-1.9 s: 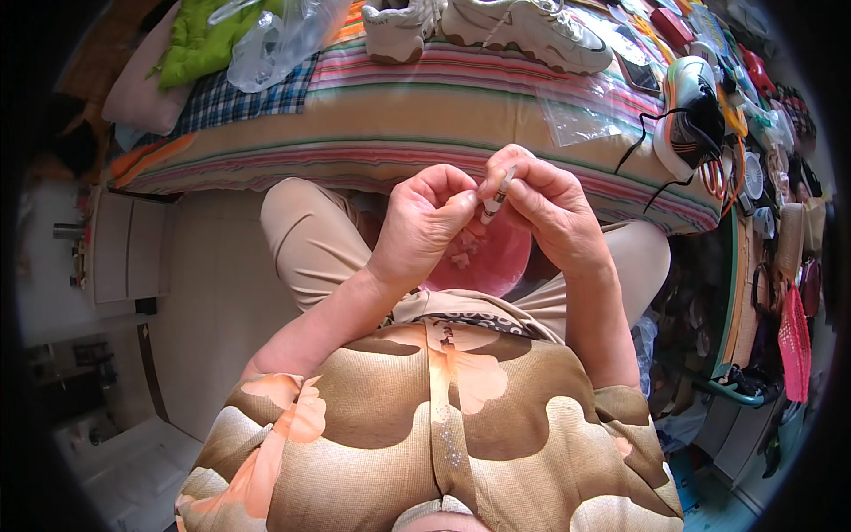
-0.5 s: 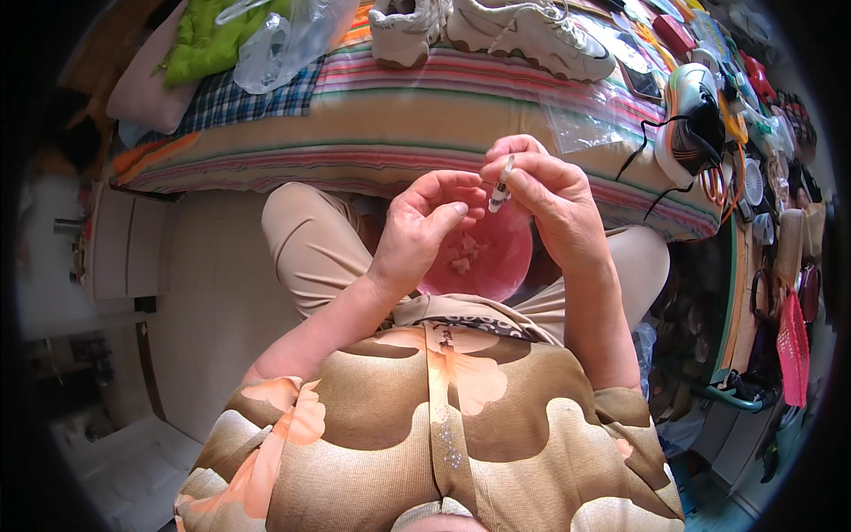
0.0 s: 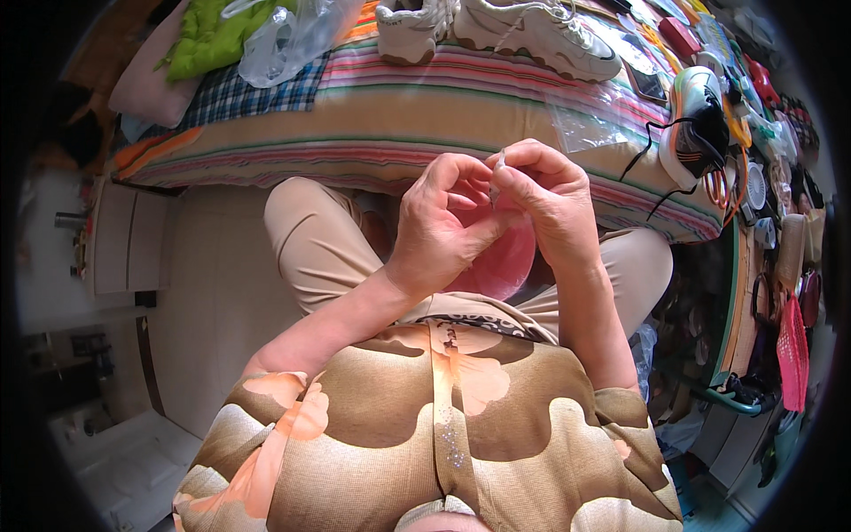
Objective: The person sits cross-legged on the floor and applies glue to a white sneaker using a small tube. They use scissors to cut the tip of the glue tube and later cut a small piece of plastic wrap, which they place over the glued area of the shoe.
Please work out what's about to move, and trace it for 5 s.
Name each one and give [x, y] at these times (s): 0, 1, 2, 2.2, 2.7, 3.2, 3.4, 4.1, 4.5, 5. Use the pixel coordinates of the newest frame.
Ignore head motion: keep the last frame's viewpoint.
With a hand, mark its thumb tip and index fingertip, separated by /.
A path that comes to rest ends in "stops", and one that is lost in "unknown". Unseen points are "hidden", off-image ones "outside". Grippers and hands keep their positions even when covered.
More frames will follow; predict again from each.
small white glue tube: [497, 181] [511, 187] [498, 191] [491, 195] [509, 188] [493, 193] stops
left hand: [506, 210]/[489, 179] [483, 199]/[491, 190] [481, 204]/[491, 198] [479, 207]/[487, 202] [488, 202]/[496, 197] [480, 207]/[489, 199] [480, 209]/[487, 208] stops
right hand: [500, 172]/[497, 161] [513, 175]/[506, 169] [495, 179]/[496, 177] [490, 184]/[490, 182] [517, 168]/[506, 165] [488, 186]/[489, 180] [486, 190]/[484, 185] [493, 186]/[488, 184] [486, 187]/[483, 185] [486, 190]/[485, 188]

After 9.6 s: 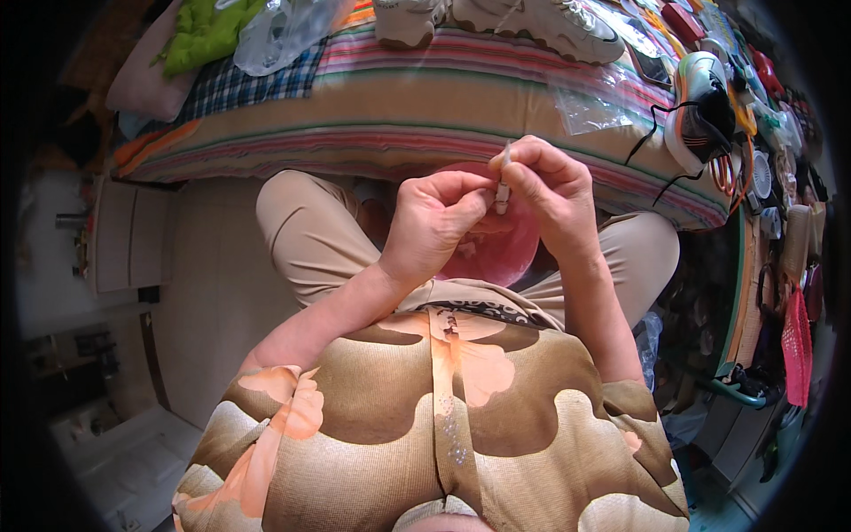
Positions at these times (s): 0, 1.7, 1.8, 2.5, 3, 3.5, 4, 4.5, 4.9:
small white glue tube: [504, 182] [507, 184] [506, 183] [527, 162] [521, 166] [508, 167] [516, 165] [508, 169] [500, 170]
left hand: [483, 194]/[496, 193] [487, 188]/[487, 189] [484, 188]/[484, 190] [493, 195]/[489, 198] [487, 184]/[499, 176] [483, 192]/[496, 171] [480, 193]/[485, 204] [493, 186]/[497, 179] [488, 185]/[493, 181]
right hand: [504, 169]/[496, 164] [517, 170]/[499, 170] [518, 169]/[499, 169] [545, 153]/[529, 142] [532, 152]/[528, 144] [519, 152]/[519, 145] [523, 150]/[524, 146] [508, 161]/[512, 154] [496, 166]/[503, 160]

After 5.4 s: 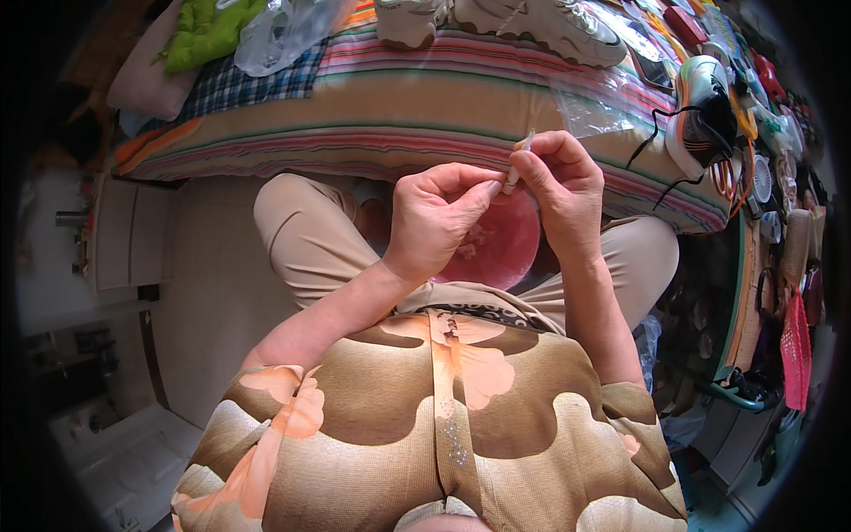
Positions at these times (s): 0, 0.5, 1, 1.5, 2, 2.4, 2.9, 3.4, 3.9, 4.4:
small white glue tube: [517, 165] [501, 172] [501, 163] [473, 149] [479, 151] [479, 160] [492, 163] [492, 163] [465, 167] [513, 168]
left hand: [491, 186]/[500, 178] [482, 194]/[488, 186] [476, 177]/[490, 171] [458, 172]/[486, 160] [467, 184]/[477, 169] [478, 191]/[475, 171] [465, 178]/[488, 169] [459, 182]/[486, 169] [467, 187]/[459, 173] [502, 184]/[506, 174]
right hand: [518, 156]/[520, 152] [496, 168]/[504, 163] [514, 144]/[499, 140] [505, 151]/[472, 143] [495, 168]/[474, 153] [493, 169]/[478, 151] [505, 156]/[483, 152] [505, 156]/[481, 150] [540, 159]/[526, 157] [678, 206]/[681, 193]

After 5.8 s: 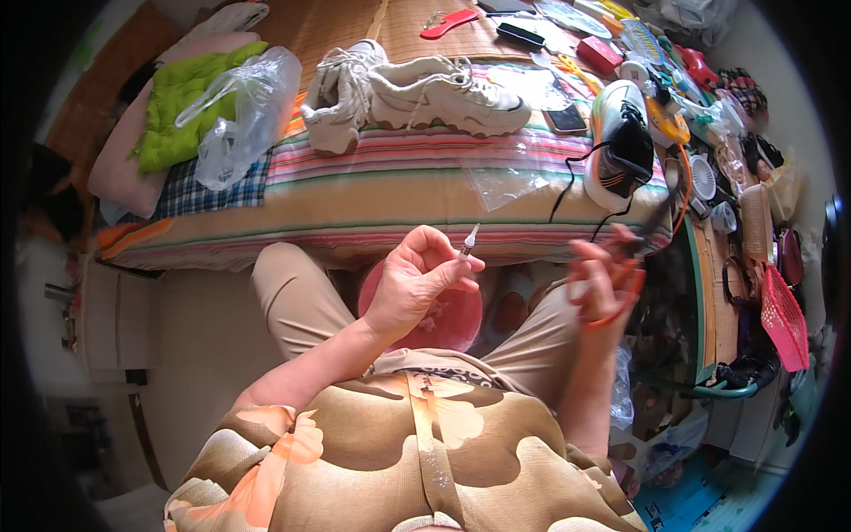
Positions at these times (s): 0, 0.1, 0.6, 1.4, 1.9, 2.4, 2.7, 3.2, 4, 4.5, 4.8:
small white glue tube: [468, 243] [473, 249] [480, 265] [503, 245] [510, 244] hidden hidden hidden hidden hidden hidden
orange-handled scissors: [628, 253] [565, 237] [529, 229] [537, 227] [545, 223] [450, 208] [449, 165] [391, 142] [255, 198] [210, 234] [217, 230]
white sneaker with black toe stripe: [447, 98] [447, 98] [447, 98] [447, 98] [398, 69] [295, 257] [309, 253] [326, 265] [350, 242] stops
left hand: [461, 263]/[452, 252] [466, 269]/[457, 258] [474, 277]/[465, 265] [425, 112]/[417, 82] [383, 65]/[371, 45] [278, 284]/[263, 273] [297, 277]/[281, 268] [272, 276]/[291, 246] [300, 260]/[286, 238] [268, 262]/[274, 249] [253, 271]/[276, 241]
right hand: [589, 260]/[614, 228] [529, 265]/[555, 219] [482, 269]/[502, 217] [502, 259]/[523, 213] [506, 255]/[526, 209] [429, 246]/[436, 192] [432, 192]/[439, 147] [383, 183]/[379, 137] [265, 242]/[256, 193] [242, 270]/[219, 220] [245, 269]/[225, 222]

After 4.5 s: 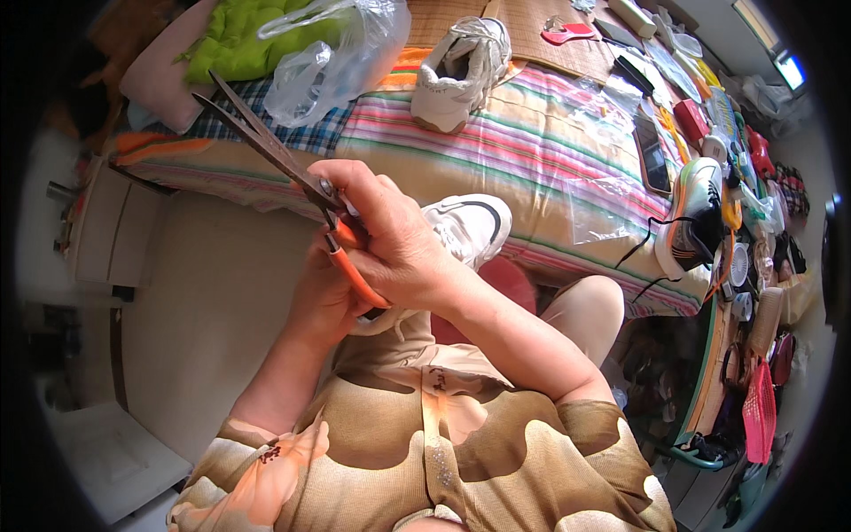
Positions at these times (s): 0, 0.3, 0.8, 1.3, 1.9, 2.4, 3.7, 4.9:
small white glue tube: hidden hidden hidden hidden [377, 256] [339, 244] [297, 304] [324, 377]
orange-handled scissors: [316, 196] [326, 192] [349, 196] [364, 219] [597, 114] [601, 139] stops
white sneaker with black toe stripe: [449, 239] [450, 238] [460, 244] [457, 250] [436, 265] [432, 263] [427, 304] [401, 324]
left hand: [359, 238]/[364, 221] [333, 243]/[362, 209] [353, 228]/[369, 212] [376, 249]/[369, 240] [375, 273]/[375, 262] [346, 258]/[352, 260] [321, 315]/[345, 282] [345, 377]/[361, 345]
right hand: [328, 243]/[316, 172] [329, 240]/[320, 175] [337, 244]/[341, 184] [348, 265]/[353, 187] [588, 125]/[602, 106] [512, 244]/[508, 211] [504, 290]/[494, 259] [438, 274]/[438, 278]

